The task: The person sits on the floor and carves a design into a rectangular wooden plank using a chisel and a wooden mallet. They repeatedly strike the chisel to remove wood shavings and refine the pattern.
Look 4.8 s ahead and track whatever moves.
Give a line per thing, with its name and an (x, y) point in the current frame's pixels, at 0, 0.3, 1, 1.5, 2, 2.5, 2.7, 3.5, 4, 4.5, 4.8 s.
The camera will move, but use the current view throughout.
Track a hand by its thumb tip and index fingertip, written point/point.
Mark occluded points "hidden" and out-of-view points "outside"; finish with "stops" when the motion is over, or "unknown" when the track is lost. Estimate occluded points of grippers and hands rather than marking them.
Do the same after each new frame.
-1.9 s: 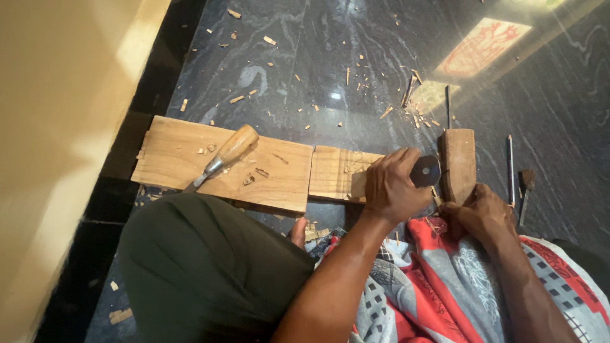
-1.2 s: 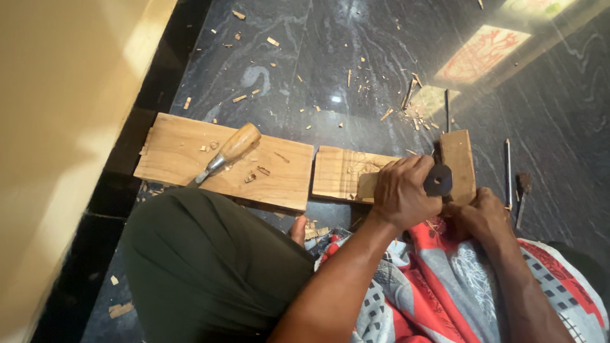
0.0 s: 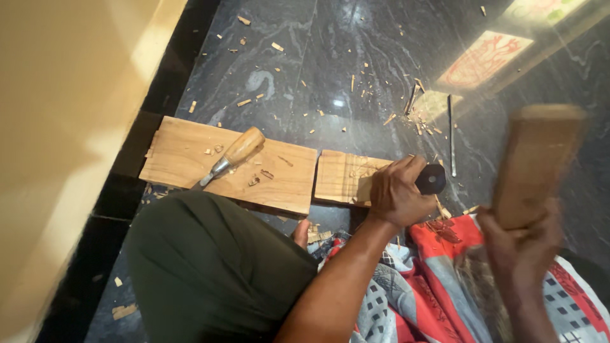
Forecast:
wooden block mallet: (529, 181) (473, 188) (562, 199) (514, 183) (463, 190) (512, 189) (519, 195) (521, 193) (519, 194) (549, 176) (521, 177)
flat metal chisel blade with a hole: (402, 184) (400, 182) (396, 183) (395, 180) (393, 181) (392, 182) (389, 188) (395, 184) (389, 184) (390, 181) (406, 186)
left hand: (429, 184)/(422, 172) (428, 183)/(420, 171) (420, 182)/(412, 172) (423, 181)/(413, 172) (420, 179)/(410, 172) (415, 182)/(409, 171) (427, 195)/(422, 181) (422, 182)/(413, 174) (415, 182)/(408, 173) (416, 180)/(407, 172) (437, 199)/(427, 184)
right hand: (481, 207)/(517, 195) (467, 217)/(497, 205) (494, 209)/(520, 204) (478, 217)/(500, 214) (464, 225)/(499, 207) (459, 226)/(485, 220) (472, 225)/(500, 214) (477, 221)/(507, 220) (473, 219)/(504, 217) (480, 205)/(521, 196) (468, 210)/(504, 204)

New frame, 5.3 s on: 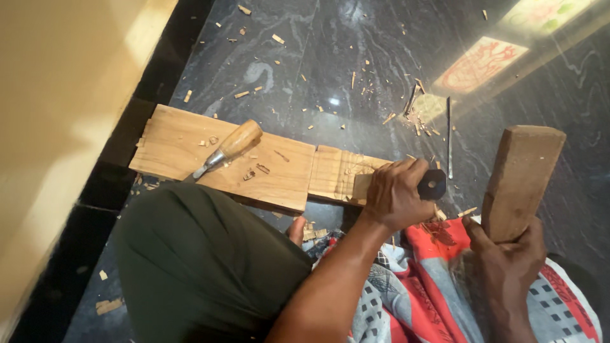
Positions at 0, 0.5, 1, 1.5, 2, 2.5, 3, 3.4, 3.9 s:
wooden block mallet: (517, 192) (513, 193) (510, 193) (473, 183) (516, 181) (487, 191) (504, 194) (428, 169) (475, 178)
flat metal chisel blade with a hole: (401, 186) (398, 186) (396, 186) (392, 182) (391, 182) (391, 183) (428, 217) (466, 218) (437, 216)
left hand: (429, 192)/(422, 178) (425, 187)/(418, 177) (424, 184)/(416, 176) (420, 180)/(412, 171) (416, 181)/(410, 170) (418, 181)/(412, 172) (466, 230)/(461, 218) (483, 233)/(510, 187) (462, 222)/(468, 193)
right hand: (470, 219)/(502, 215) (469, 220)/(499, 215) (465, 220)/(495, 215) (460, 220)/(498, 202) (476, 219)/(511, 202) (467, 224)/(502, 212) (473, 225)/(485, 220) (437, 213)/(438, 204) (456, 200)/(454, 198)

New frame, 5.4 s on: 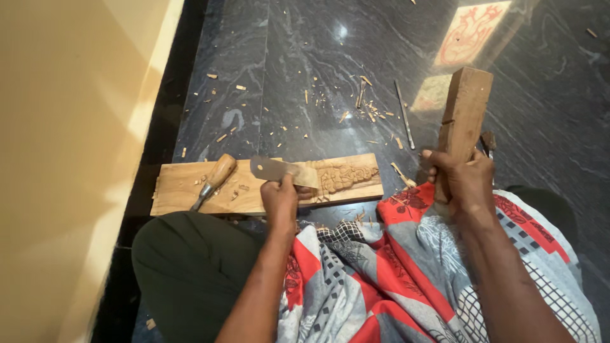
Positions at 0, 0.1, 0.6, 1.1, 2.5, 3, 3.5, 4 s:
wooden block mallet: (461, 129) (462, 131) (459, 130) (454, 130) (439, 128) (282, 77) (255, 80) (258, 66)
flat metal chisel blade with a hole: (285, 172) (291, 176) (297, 175) stops
left hand: (289, 173)/(299, 177) (298, 174)/(304, 187) (306, 176)/(304, 175) (308, 174)/(309, 193) (308, 175)/(307, 193) (309, 174)/(307, 178) (308, 174)/(308, 180) (310, 172)/(310, 182)
right hand: (427, 155)/(441, 152) (427, 154)/(441, 152) (425, 155)/(439, 155) (422, 155)/(434, 155) (409, 157)/(429, 149) (310, 125)/(330, 90) (308, 115)/(316, 95) (314, 106)/(319, 94)

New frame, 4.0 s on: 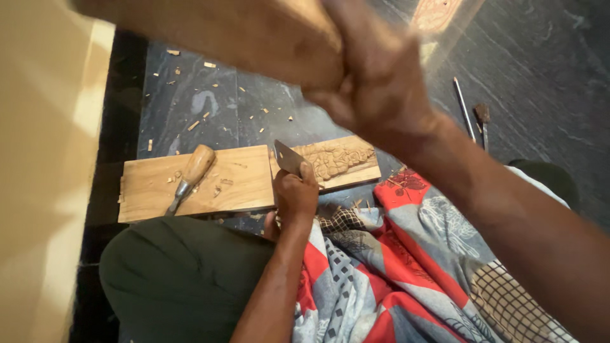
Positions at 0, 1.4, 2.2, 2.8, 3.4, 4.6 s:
wooden block mallet: (238, 33) (344, 83) (315, 96) (404, 104) (404, 113) (414, 137)
flat metal chisel blade with a hole: (294, 161) (295, 163) (301, 160) (263, 159) (297, 160) (242, 152)
left hand: (305, 161)/(305, 171) (307, 164)/(310, 184) (312, 165)/(310, 172) (276, 156)/(283, 157) (308, 159)/(310, 176) (251, 145)/(251, 135)
right hand: (312, 83)/(319, 68) (381, 106)/(397, 77) (350, 112)/(360, 88) (397, 146)/(421, 117) (406, 150)/(430, 126) (403, 163)/(407, 157)

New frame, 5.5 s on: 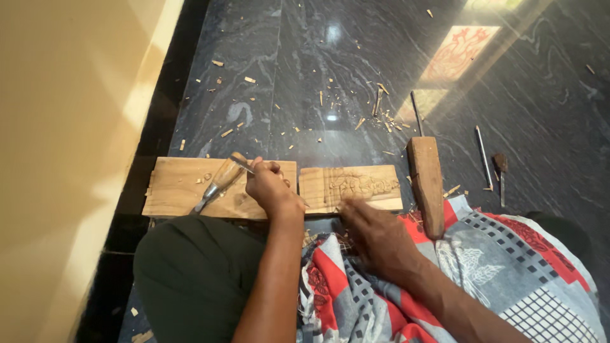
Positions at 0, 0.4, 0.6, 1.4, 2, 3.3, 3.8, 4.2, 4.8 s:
wooden block mallet: (427, 183) (427, 183) (427, 183) (430, 177) (421, 176) (464, 182) (460, 185) (460, 186) (424, 195)
flat metal chisel blade with a hole: (267, 178) (288, 165) (296, 158) (290, 168) (294, 160) (383, 196) (382, 197) (380, 195) (376, 196)
left hand: (268, 167)/(266, 158) (295, 160)/(290, 146) (308, 156)/(303, 146) (283, 148)/(281, 153) (290, 145)/(287, 145) (406, 201)/(393, 182) (409, 200)/(394, 184) (412, 200)/(392, 183) (401, 198)/(388, 185)
right hand: (353, 241)/(341, 212) (396, 215)/(390, 196) (435, 200)/(444, 181) (408, 213)/(439, 193) (413, 210)/(438, 187) (467, 222)/(476, 210) (459, 228)/(479, 208) (458, 230)/(481, 212) (439, 232)/(466, 215)

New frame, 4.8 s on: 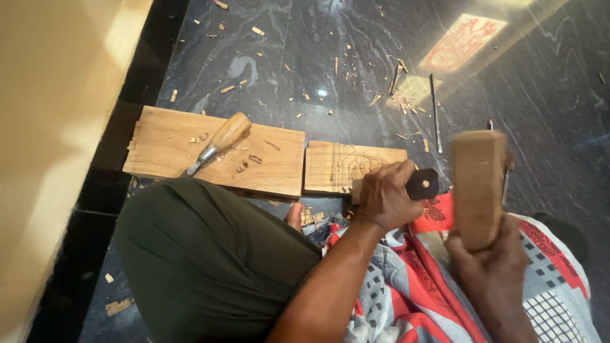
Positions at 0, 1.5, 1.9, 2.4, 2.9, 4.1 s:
wooden block mallet: (478, 198) (470, 198) (496, 185) (440, 179) (435, 140) (450, 177)
flat metal chisel blade with a hole: (396, 189) (390, 183) (249, 129) (406, 170) (445, 159) (406, 140)
left hand: (422, 194)/(411, 179) (415, 177)/(406, 166) (251, 105)/(243, 101) (417, 179)/(410, 148) (471, 178)/(469, 129) (430, 137)/(420, 124)
right hand: (457, 234)/(489, 220) (456, 231)/(487, 211) (468, 214)/(473, 207) (436, 193)/(431, 194) (441, 199)/(435, 200) (447, 191)/(439, 197)

